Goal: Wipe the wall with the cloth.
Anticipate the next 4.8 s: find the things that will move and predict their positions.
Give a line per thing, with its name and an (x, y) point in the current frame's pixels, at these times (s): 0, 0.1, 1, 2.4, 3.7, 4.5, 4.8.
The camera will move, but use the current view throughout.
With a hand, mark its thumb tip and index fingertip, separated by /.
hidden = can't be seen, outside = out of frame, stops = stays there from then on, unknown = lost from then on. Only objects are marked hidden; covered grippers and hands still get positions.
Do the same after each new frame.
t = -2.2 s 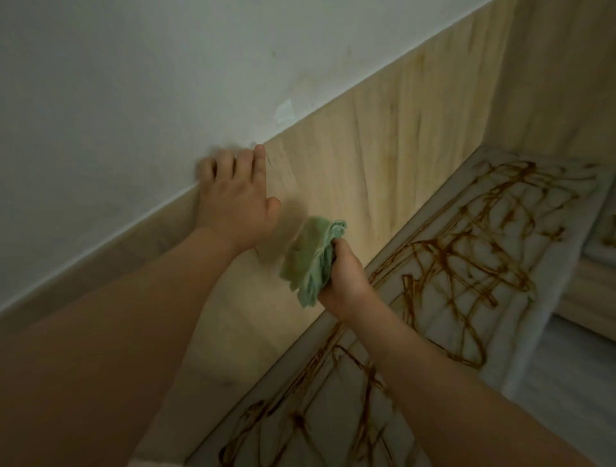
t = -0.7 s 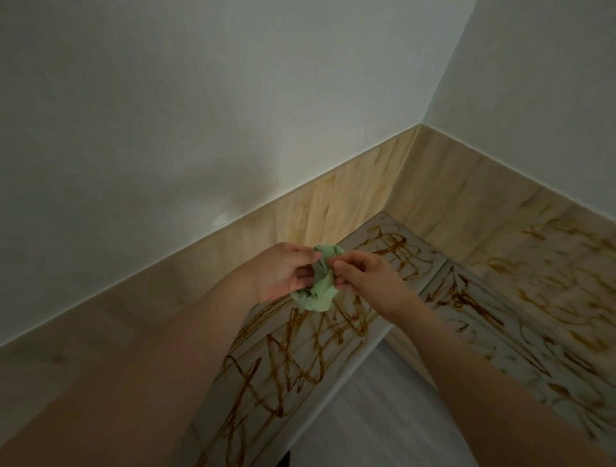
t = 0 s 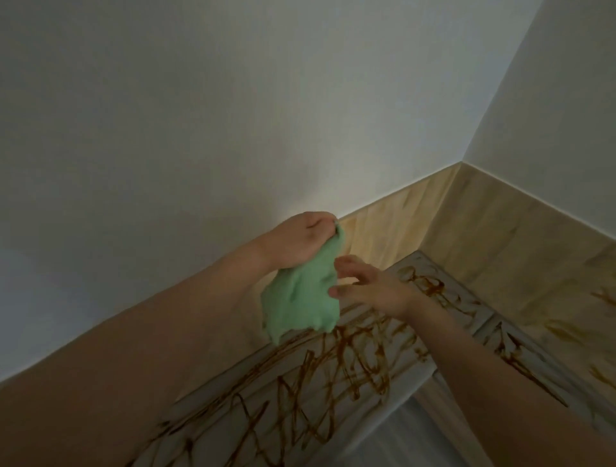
green cloth: (303, 294) (301, 288) (433, 268) (415, 260) (311, 275) (301, 258) (309, 264)
left hand: (330, 222)/(321, 240) (333, 215)/(322, 233) (366, 234)/(403, 247) (403, 210)/(396, 212) (302, 235)/(319, 220) (302, 236)/(319, 221) (309, 239)/(322, 221)
right hand: (327, 288)/(319, 269) (326, 284)/(313, 276) (453, 218)/(421, 234) (438, 227)/(425, 244) (313, 274)/(314, 277) (294, 256)/(304, 254) (299, 266)/(306, 269)

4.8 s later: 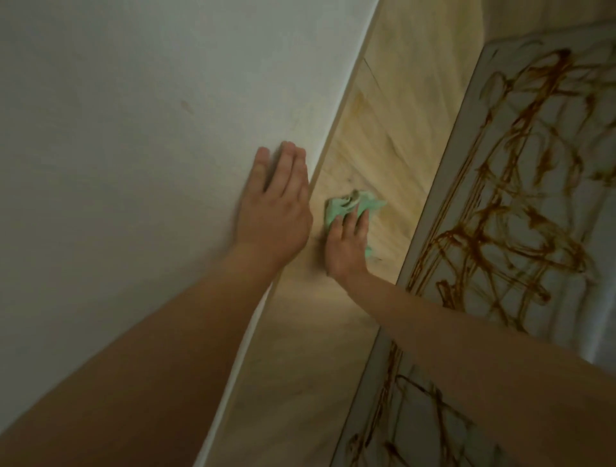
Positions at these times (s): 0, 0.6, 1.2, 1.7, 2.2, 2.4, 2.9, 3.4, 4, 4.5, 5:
green cloth: (350, 210) (407, 219) (367, 240) (414, 215) (391, 268) (378, 209) (372, 170) (351, 160) (377, 82) (363, 109) (417, 166)
left hand: (309, 196)/(305, 153) (337, 183)/(321, 134) (337, 178)/(323, 129) (334, 183)/(318, 135) (336, 180)/(322, 130) (334, 179)/(320, 129) (335, 180)/(320, 129) (336, 184)/(319, 131) (334, 191)/(318, 132) (340, 180)/(332, 120) (358, 125)/(343, 71)
right hand: (340, 227)/(353, 217) (405, 222)/(410, 223) (361, 240)/(373, 238) (413, 214)/(412, 221) (390, 254)/(384, 274) (373, 206)/(384, 205) (362, 178)/(378, 162) (332, 189)/(348, 146) (367, 90)/(386, 70) (351, 116)/(367, 87) (413, 166)/(420, 168)

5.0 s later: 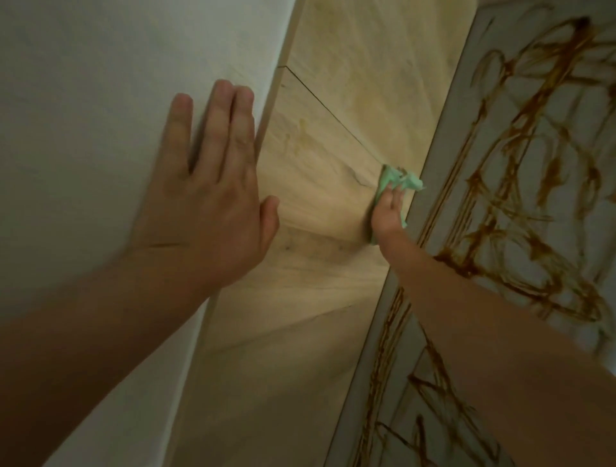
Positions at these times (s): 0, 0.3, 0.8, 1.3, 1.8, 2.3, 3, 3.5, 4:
green cloth: (395, 185) (406, 214) (324, 189) (388, 218) (368, 123) (390, 251) (411, 158) (405, 107) outside
left hand: (282, 186)/(243, 94) (278, 184)/(239, 98) (278, 181)/(239, 79) (279, 183)/(240, 91) (279, 181)/(236, 83) (279, 184)/(235, 92) (274, 178)/(229, 94) (275, 178)/(230, 91) (272, 177)/(224, 91)
right hand: (389, 187)/(399, 184) (405, 215)/(408, 219) (309, 209)/(337, 170) (383, 221)/(387, 221) (352, 135)/(374, 121) (389, 240)/(375, 248) (412, 154)/(404, 166) (404, 107)/(412, 113) outside

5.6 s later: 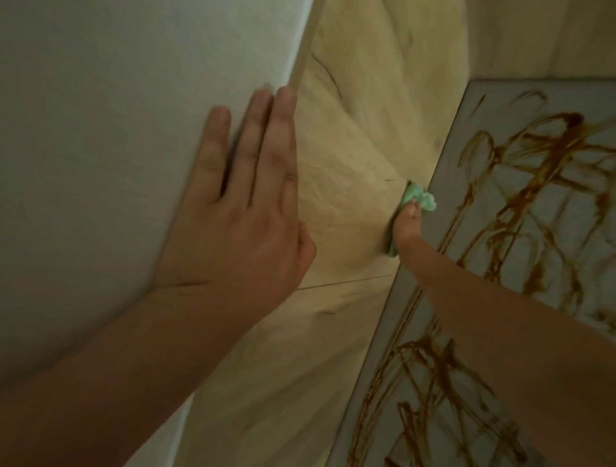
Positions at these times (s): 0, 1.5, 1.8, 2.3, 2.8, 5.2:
green cloth: (415, 200) (391, 182) (417, 176) (431, 183) (420, 105) outside
left hand: (306, 189)/(263, 78) (310, 177)/(276, 50) (319, 149)/(267, 31) (309, 147)/(259, 37) (319, 141)/(268, 24) outside
right hand: (414, 205)/(414, 208) (384, 186)/(388, 180) (416, 174)/(418, 175) (431, 171)/(434, 198) (415, 106)/(425, 108) outside

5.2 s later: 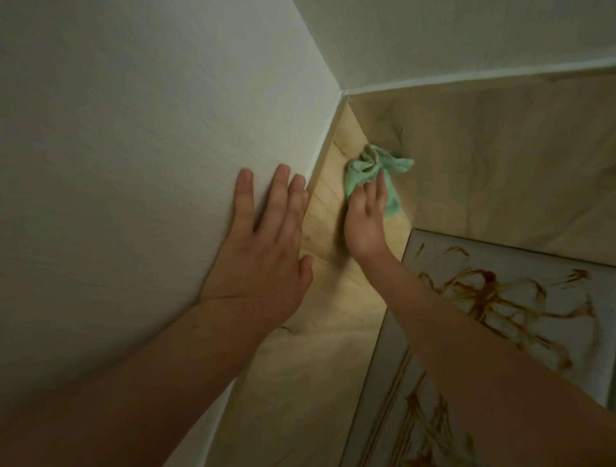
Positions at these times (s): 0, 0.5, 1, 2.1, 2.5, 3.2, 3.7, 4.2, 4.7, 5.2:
green cloth: (373, 173) (389, 219) (399, 249) (368, 189) (347, 178) (344, 195) (289, 341) outside hidden hidden
left hand: (320, 251)/(307, 175) (316, 252)/(304, 186) (321, 246)/(305, 176) (318, 246)/(306, 177) (317, 247)/(311, 179) (317, 240)/(305, 170) (161, 445)/(166, 334) outside unknown

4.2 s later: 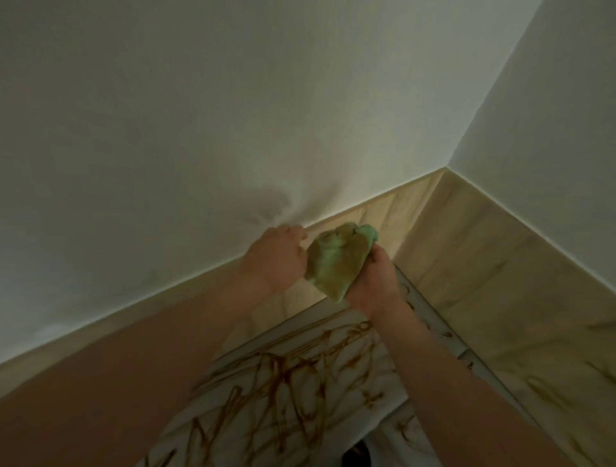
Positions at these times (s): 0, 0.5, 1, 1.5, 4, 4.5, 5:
green cloth: (339, 258) (422, 246) (555, 267) (578, 242) (418, 236) (403, 254) (423, 290)
left hand: (298, 245)/(302, 239) (433, 219)/(456, 236) (532, 236)/(592, 252) (527, 239)/(550, 227) (427, 231)/(418, 230) (410, 254)/(407, 255) (426, 282)/(425, 290)
right hand: (362, 241)/(337, 236) (439, 221)/(409, 221) (612, 260)/(587, 259) outside (473, 207)/(456, 192) (468, 219)/(458, 193) (482, 226)/(472, 199)

